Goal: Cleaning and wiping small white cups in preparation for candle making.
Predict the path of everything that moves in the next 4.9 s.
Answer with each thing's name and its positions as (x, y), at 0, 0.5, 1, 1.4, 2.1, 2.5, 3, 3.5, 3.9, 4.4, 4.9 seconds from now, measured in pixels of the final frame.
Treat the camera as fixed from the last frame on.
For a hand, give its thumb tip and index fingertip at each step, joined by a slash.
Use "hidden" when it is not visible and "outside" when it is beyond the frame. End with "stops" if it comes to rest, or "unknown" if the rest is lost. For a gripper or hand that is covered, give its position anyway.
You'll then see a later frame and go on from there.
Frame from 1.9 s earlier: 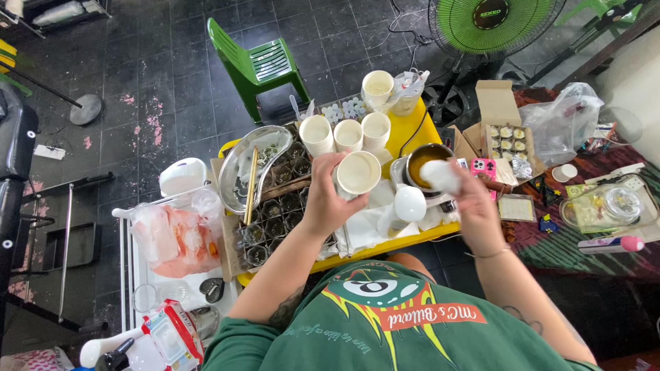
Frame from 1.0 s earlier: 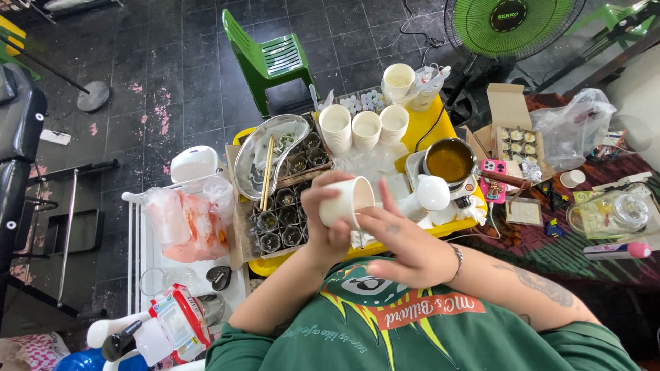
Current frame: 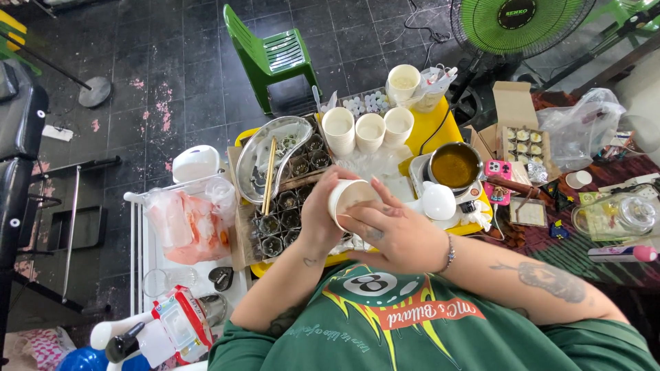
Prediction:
small white cup: (353, 204) (368, 197) (373, 186) (382, 199) (405, 198) (411, 191) (420, 204) (426, 209) (408, 183) (431, 201) (417, 184)
white wiping pad: hidden hidden hidden hidden hidden hidden (415, 185) (429, 173) (404, 172) (419, 170) (435, 167)
left hand: (332, 177)/(353, 182) (348, 176)/(365, 176) (391, 212)/(367, 194) (344, 188)/(366, 179) (387, 210)/(375, 182) (413, 214)/(392, 195) (427, 235)/(390, 172) (443, 235)/(393, 213) (383, 191)/(391, 193) (436, 230)/(425, 221) (417, 217)/(410, 209)
right hand: (354, 261)/(341, 221) (388, 230)/(375, 218) (416, 212)/(372, 193) (410, 227)/(390, 219) (429, 239)/(410, 219) (434, 217)/(413, 203) (429, 226)/(421, 220) (435, 180)/(429, 171) (410, 218)/(406, 205) (432, 211)/(394, 183) (420, 215)/(415, 188)

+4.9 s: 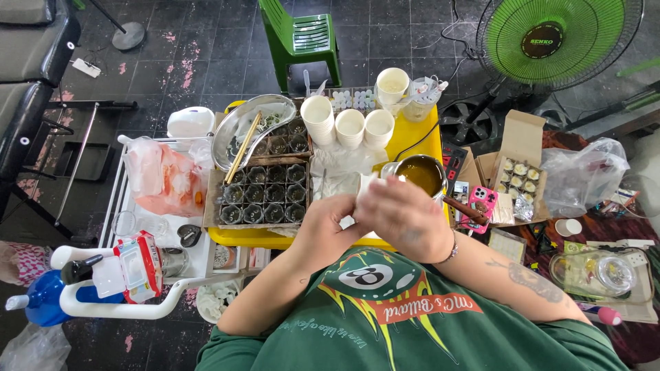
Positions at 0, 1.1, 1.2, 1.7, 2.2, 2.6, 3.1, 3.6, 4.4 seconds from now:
small white cup: (365, 192) (364, 157) (357, 133) (357, 114) (359, 121) stops
small white cup: (378, 124) (378, 124) (378, 124) (378, 124) (393, 118) (395, 104) (396, 150) (375, 188) (382, 199)
white wiping pad: (392, 180) (411, 203) (413, 205) (438, 226) (433, 229) (432, 225) (447, 147) (432, 176) (406, 223)
left hand: (369, 226)/(364, 216) (354, 172)/(357, 170) (356, 154)/(354, 152) (359, 135)/(363, 129) (380, 142)/(386, 142) (389, 132)/(388, 132) (391, 185)/(388, 181) (375, 226)/(379, 213) (379, 228)/(362, 221)
right hand: (368, 224)/(364, 196) (402, 217)/(396, 208) (422, 221)/(413, 211) (446, 231)/(445, 218) (443, 235)/(441, 222) (441, 232)/(439, 221) (449, 174)/(455, 155) (378, 212)/(379, 172) (371, 244)/(381, 179)

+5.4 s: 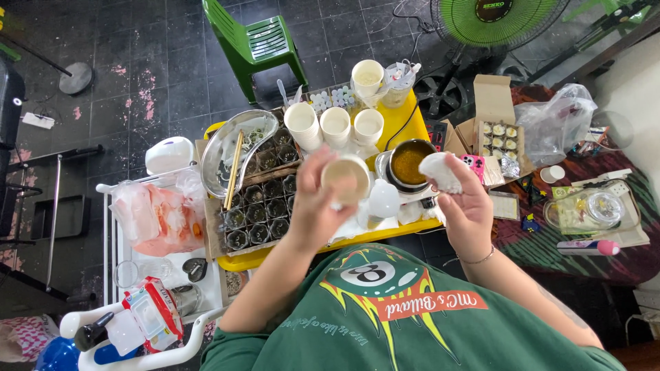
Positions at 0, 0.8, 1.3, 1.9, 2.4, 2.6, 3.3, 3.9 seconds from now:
small white cup: (345, 179) (377, 154) (356, 156) (364, 178) (359, 192) (367, 191) (353, 194) (349, 199)
white wiping pad: (439, 172) (424, 169) (415, 167) hidden hidden hidden hidden hidden
left hand: (358, 203)/(349, 178) (373, 175)/(392, 164) (358, 175)/(347, 129) (370, 201)/(363, 171) (351, 186)/(358, 167) (385, 216)/(373, 194) (345, 188)/(351, 173) (321, 172)/(349, 175)
right hand: (435, 197)/(442, 160) (365, 222)/(373, 188) (426, 186)/(417, 161) (376, 229)/(359, 192) (372, 241)/(366, 213) (384, 239)/(363, 201) (365, 223)/(355, 211) (359, 218)/(347, 216)

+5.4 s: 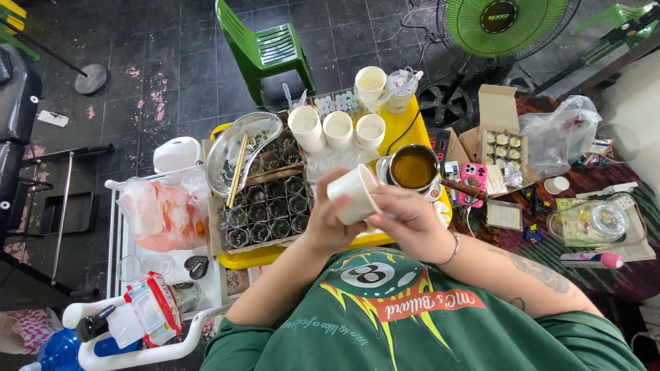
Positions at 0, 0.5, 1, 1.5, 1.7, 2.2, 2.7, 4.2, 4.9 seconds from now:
small white cup: (354, 195) (362, 211) (362, 200) (365, 207) (366, 204) (361, 190) (350, 154) (339, 123) (339, 123)
small white cup: (370, 129) (370, 129) (370, 129) (370, 129) (370, 129) (370, 129) (370, 129) (371, 114) (365, 161)
white wiping pad: hidden hidden hidden hidden (386, 190) (408, 195) (426, 200) (433, 229) hidden
left hand: (370, 226)/(345, 192) (347, 183)/(378, 218) (347, 203)/(357, 175) (342, 183)/(369, 189) (341, 182)/(364, 186) (375, 211)/(354, 174) (360, 169)/(343, 137) (372, 137)/(372, 137) (357, 177)/(355, 174)
right hand: (368, 223)/(361, 213) (380, 235)/(354, 227) (363, 235)/(355, 206) (392, 239)/(370, 228) (401, 233)/(377, 219) (386, 200)/(373, 184) (440, 183)/(424, 174) (440, 215)/(429, 207) (371, 225)/(382, 178)

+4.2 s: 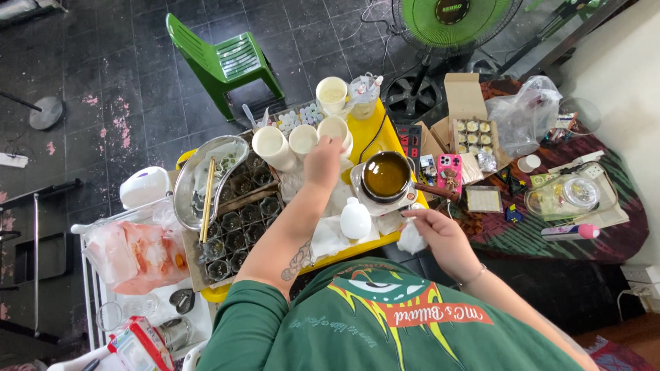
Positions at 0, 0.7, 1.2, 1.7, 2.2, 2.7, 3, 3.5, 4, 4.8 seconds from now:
small white cup: (332, 131) (332, 184) (333, 183) (310, 182) (326, 220) (320, 226) (326, 226) (317, 221) (323, 237) (312, 225)
white wiping pad: (411, 237) hidden hidden (395, 207) (365, 213) (352, 218) hidden hidden hidden hidden
left hand: (340, 150)/(340, 150) (328, 197)/(325, 194) (330, 198)/(327, 191) (326, 202)/(305, 199) (337, 242)/(314, 199) (340, 244)/(329, 228) (298, 221)/(323, 198) (328, 230)/(311, 202) (309, 205)/(334, 207) (298, 222)/(304, 198)
right hand: (416, 222)/(405, 215) (348, 244)/(352, 195) (347, 242)/(352, 208) (383, 234)/(387, 174) (382, 213)/(383, 194) (360, 226)/(342, 210) (353, 255)/(332, 244) (348, 249)/(329, 228) (342, 275)/(320, 255) (351, 246)/(327, 231)

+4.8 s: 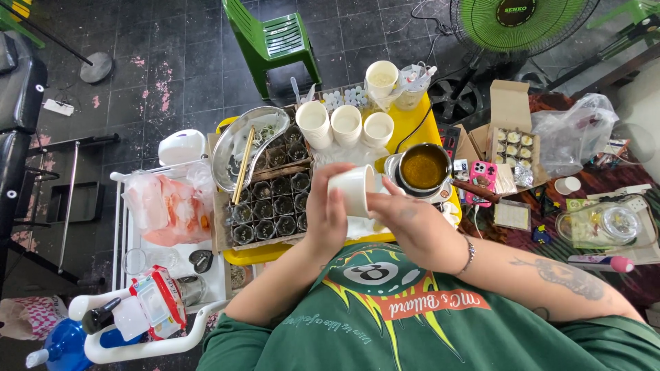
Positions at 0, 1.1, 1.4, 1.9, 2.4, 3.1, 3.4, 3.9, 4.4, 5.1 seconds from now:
small white cup: (353, 192) (359, 195) (362, 222) (366, 197) (371, 214) (380, 209) (394, 207) (383, 165) (336, 119) (342, 120)
white wiping pad: hidden (395, 204) (393, 216) (396, 191) (403, 195) (395, 196) (409, 194) (429, 191) (467, 218) (466, 213)
left hand: (337, 189)/(345, 169) (372, 216)/(353, 192) (360, 233)/(362, 197) (370, 218)/(366, 210) (369, 240)/(367, 235) (373, 242)/(380, 210) (383, 237)/(383, 221) (364, 196)/(375, 195) (342, 138)/(347, 128) (368, 147)/(378, 141)
right hand: (383, 223)/(362, 204) (380, 214)/(382, 179) (383, 231)/(377, 190) (383, 214)/(376, 207) (390, 215)/(362, 194) (384, 233)/(369, 233) (382, 226)/(383, 195) (439, 203)/(418, 179) (480, 214)/(462, 207) (477, 207)/(461, 202)

